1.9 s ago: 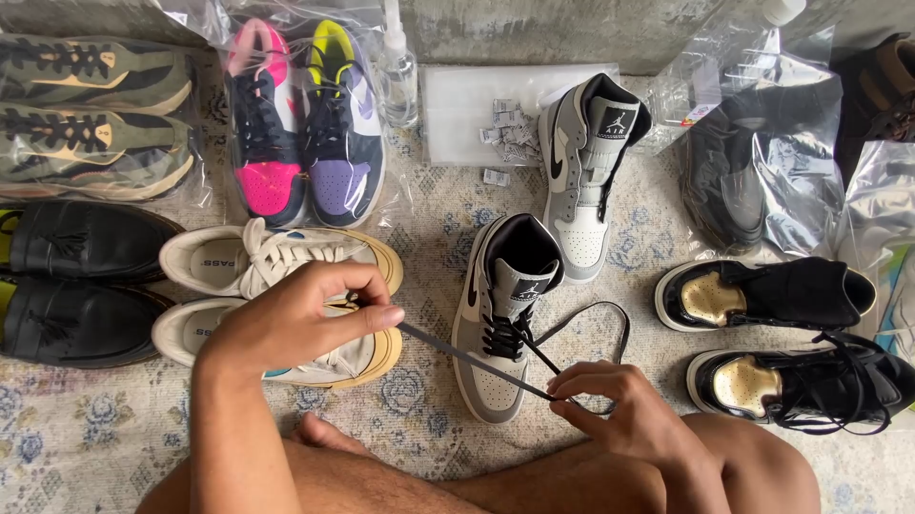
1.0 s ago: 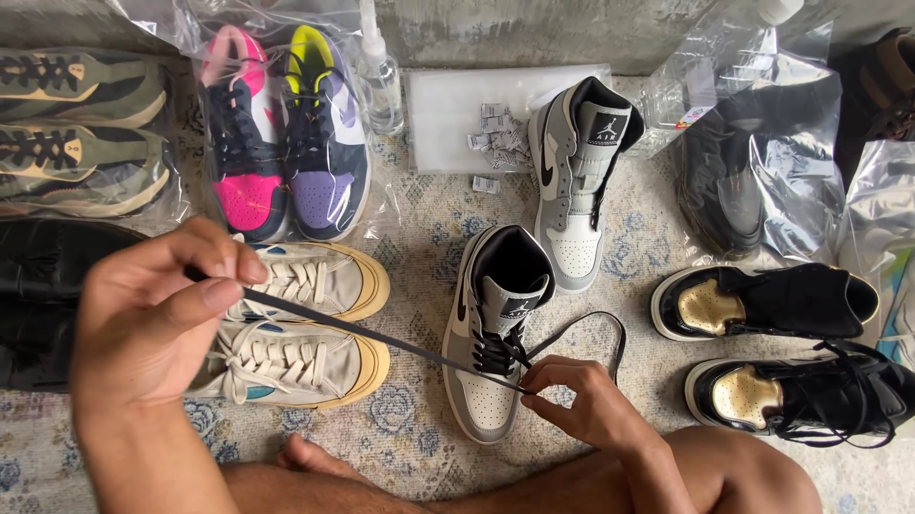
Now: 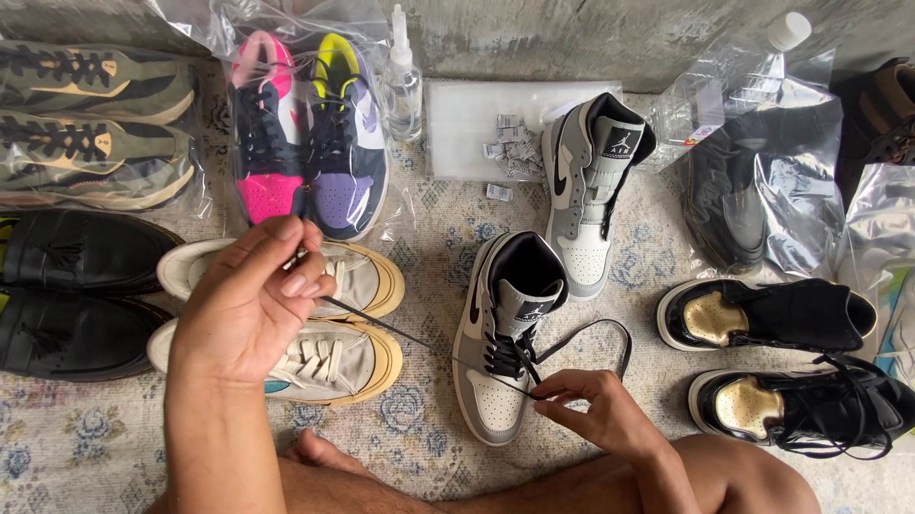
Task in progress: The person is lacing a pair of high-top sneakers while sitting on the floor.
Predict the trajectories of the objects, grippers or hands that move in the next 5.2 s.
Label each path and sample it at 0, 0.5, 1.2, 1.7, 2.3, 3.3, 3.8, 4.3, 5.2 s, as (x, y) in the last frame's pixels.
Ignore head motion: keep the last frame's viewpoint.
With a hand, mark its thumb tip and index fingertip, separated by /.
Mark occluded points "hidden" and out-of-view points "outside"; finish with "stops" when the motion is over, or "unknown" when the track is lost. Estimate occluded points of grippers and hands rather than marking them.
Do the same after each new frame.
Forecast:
black shoelace: (512, 370) (518, 368) (518, 366) (505, 364) (497, 363) (499, 360) (520, 360) (536, 347) (535, 342)
left hand: (284, 236)/(297, 229) (437, 324)/(435, 330) (485, 333)/(476, 336) (479, 336)/(479, 333) (479, 332)/(474, 322) (486, 325)/(472, 325) (486, 325)/(472, 324) (486, 327)/(471, 327) (495, 352)/(472, 343)
right hand: (539, 411)/(531, 397) (542, 406)/(536, 395) (539, 398)/(535, 387) (516, 349)/(503, 329) (509, 335)/(503, 321) (516, 343)/(511, 331) (563, 355)/(557, 350) (654, 369)/(652, 364) (663, 352)/(661, 348)

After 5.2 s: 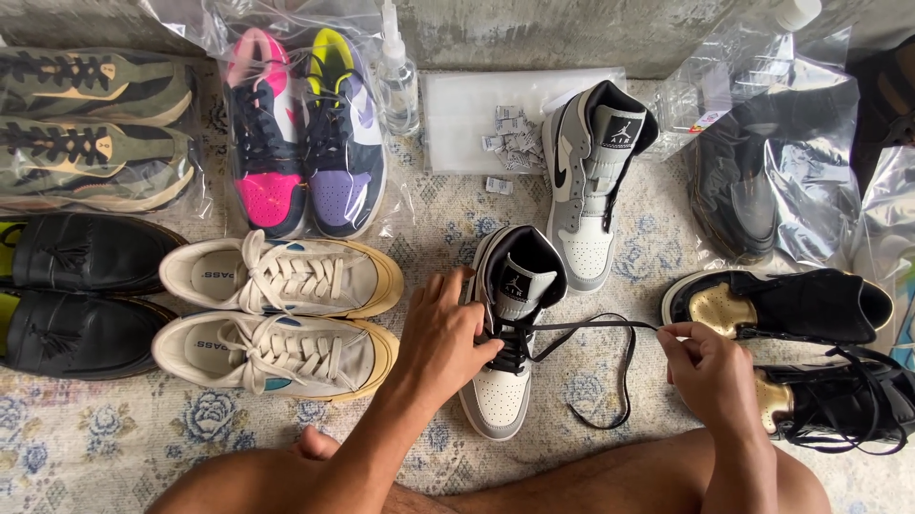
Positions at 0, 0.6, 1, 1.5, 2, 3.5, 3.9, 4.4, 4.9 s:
black shoelace: (535, 333) (532, 334) (527, 333) (525, 332) (525, 334) (534, 338) (537, 337) (537, 337) (519, 349)
left hand: (494, 344)/(470, 335) (471, 343)/(455, 364) (406, 329)/(398, 343) (388, 335)/(381, 322) (446, 337)/(440, 337) (478, 336)/(475, 325) (472, 332)/(476, 328) (471, 341)/(471, 327) (476, 345)/(470, 334)
right hand: (665, 340)/(664, 336) (659, 343)/(657, 340) (660, 344)/(659, 341) (669, 342)/(669, 345) (663, 334)/(661, 335) (801, 334)/(795, 337) (849, 345)/(840, 345) (912, 390)/(910, 393) (552, 359)/(552, 328)

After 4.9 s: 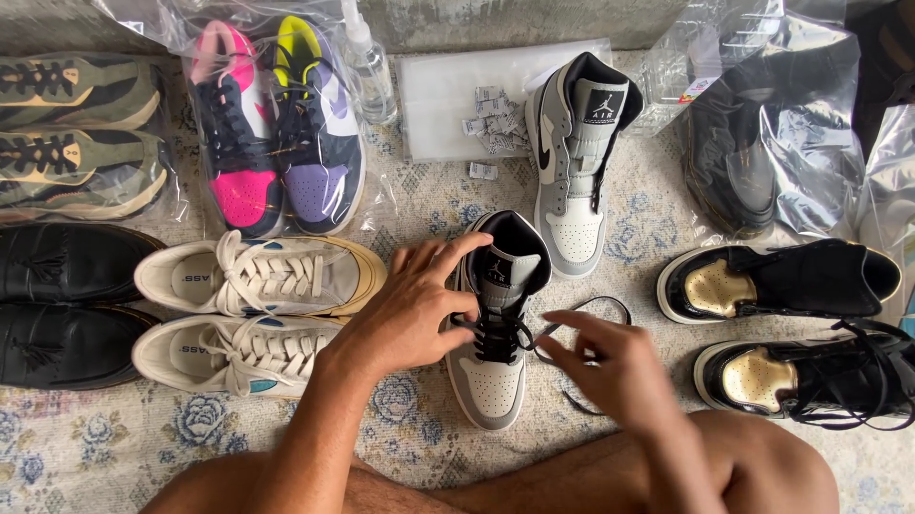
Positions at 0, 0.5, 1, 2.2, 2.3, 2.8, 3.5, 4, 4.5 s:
black shoelace: (512, 338) (505, 338) (517, 335) (506, 342) (506, 342) (506, 342) (522, 345) (532, 349) (535, 366)
grey and white high-top sneaker: (495, 318) (489, 317) (485, 322) (482, 333) (481, 325) (486, 347) (518, 351) (523, 367) (510, 364)
left hand: (466, 336)/(460, 326) (461, 323)/(469, 293) (452, 313)/(474, 294) (495, 322)/(470, 207) (500, 321)/(468, 197) (491, 329)/(472, 211) (483, 344)/(487, 344) (520, 382)/(514, 388) (587, 457)/(576, 477)
right hand: (545, 348)/(544, 316) (517, 333)/(527, 338) (590, 375)/(608, 386) (499, 260)/(508, 236) (489, 255)/(496, 238) (510, 273)/(505, 268) (518, 271)/(517, 268) (514, 279)/(512, 273) (524, 367)/(550, 327)

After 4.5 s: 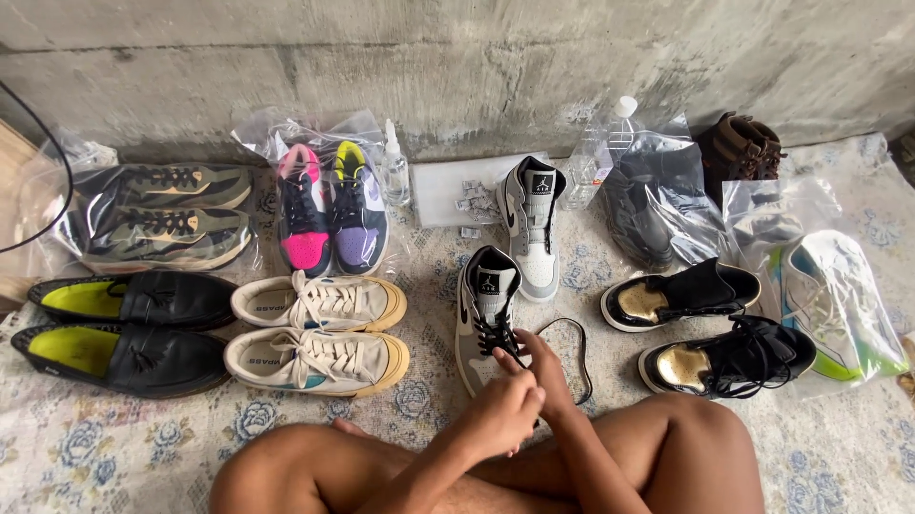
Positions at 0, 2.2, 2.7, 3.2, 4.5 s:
black shoelace: (503, 347) (475, 397) (473, 352) (479, 360) (480, 386)
left hand: (540, 393)/(535, 411) (507, 507)/(502, 513) (471, 340)/(461, 347) (483, 393)/(485, 388) (471, 358)/(483, 361)

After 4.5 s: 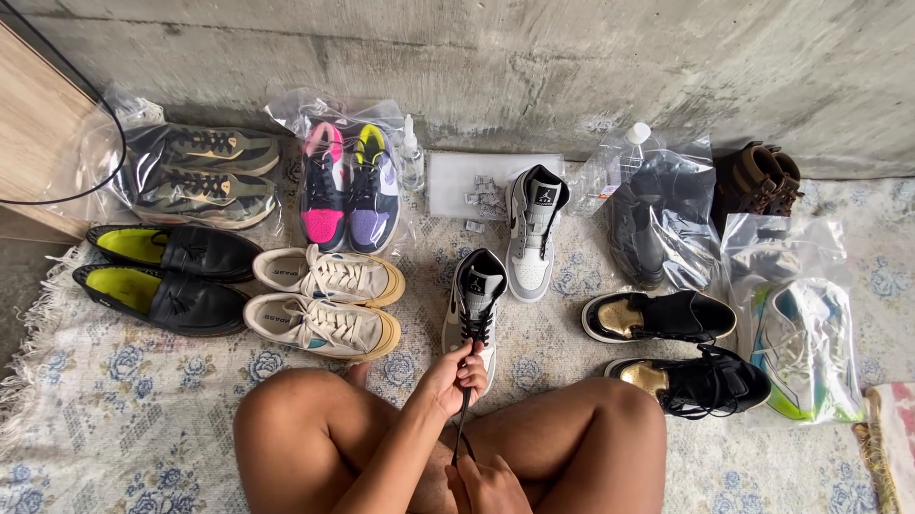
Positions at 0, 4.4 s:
left hand: (468, 340)/(478, 345) (455, 487)/(458, 470)
right hand: (451, 470)/(463, 482) (487, 374)/(477, 374)

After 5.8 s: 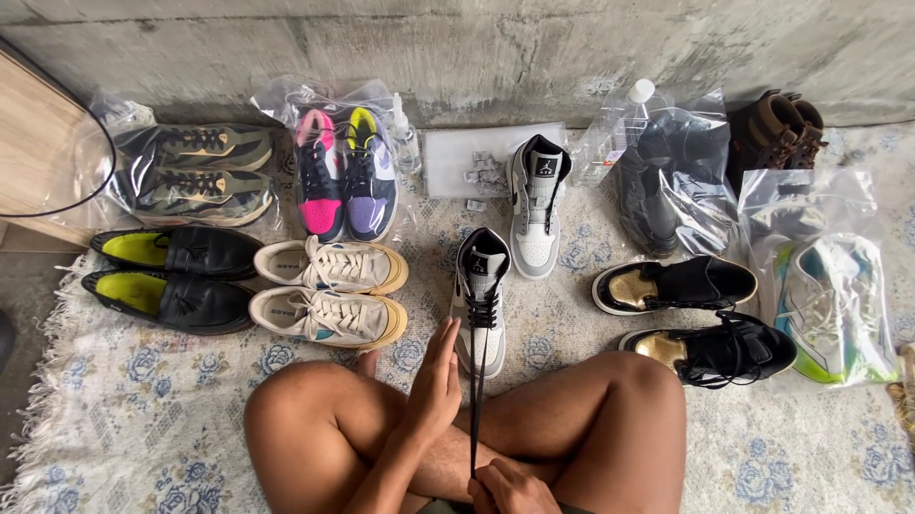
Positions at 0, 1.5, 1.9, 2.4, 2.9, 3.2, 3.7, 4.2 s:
black shoelace: (478, 364) (483, 353) (484, 353) (483, 362) (471, 374) (470, 387) (477, 362) (473, 364)
left hand: (454, 364)/(460, 319) (484, 305)/(485, 310) (484, 328)/(486, 331) (483, 397)/(482, 407) (469, 463)/(464, 449) (474, 453)/(474, 467) (475, 440)/(476, 466) (448, 422)/(463, 442)
right hand: (476, 483)/(479, 482) (485, 475)/(496, 479) (483, 479)/(494, 484) (491, 472)/(503, 475) (527, 428)/(525, 430) (463, 343)/(439, 323) (495, 426)/(497, 380) (477, 428)/(472, 431)

